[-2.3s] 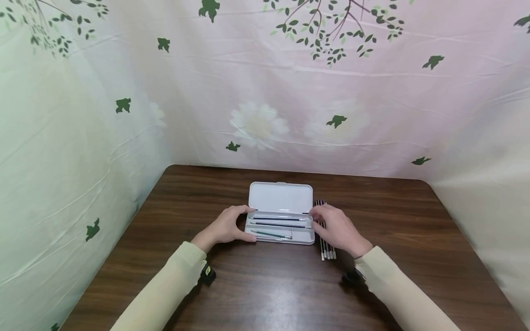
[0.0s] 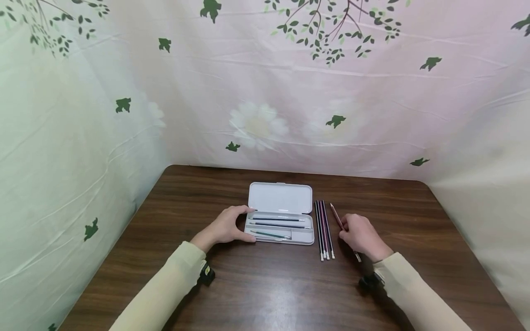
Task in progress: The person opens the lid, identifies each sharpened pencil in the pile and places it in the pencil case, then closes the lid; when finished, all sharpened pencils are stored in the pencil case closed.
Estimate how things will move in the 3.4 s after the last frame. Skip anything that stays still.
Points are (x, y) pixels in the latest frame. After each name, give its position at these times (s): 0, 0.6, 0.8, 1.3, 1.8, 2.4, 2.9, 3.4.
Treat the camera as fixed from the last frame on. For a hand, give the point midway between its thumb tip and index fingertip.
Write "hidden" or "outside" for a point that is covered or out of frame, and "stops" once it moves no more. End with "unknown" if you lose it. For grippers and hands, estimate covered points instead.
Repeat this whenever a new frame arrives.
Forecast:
red striped sharpened pencil: (345, 233) (327, 217) (318, 214) (289, 217) (277, 221) stops
right hand: (347, 231) (329, 219) (320, 216) (296, 218) (286, 216) (316, 203) (318, 201) (322, 209)

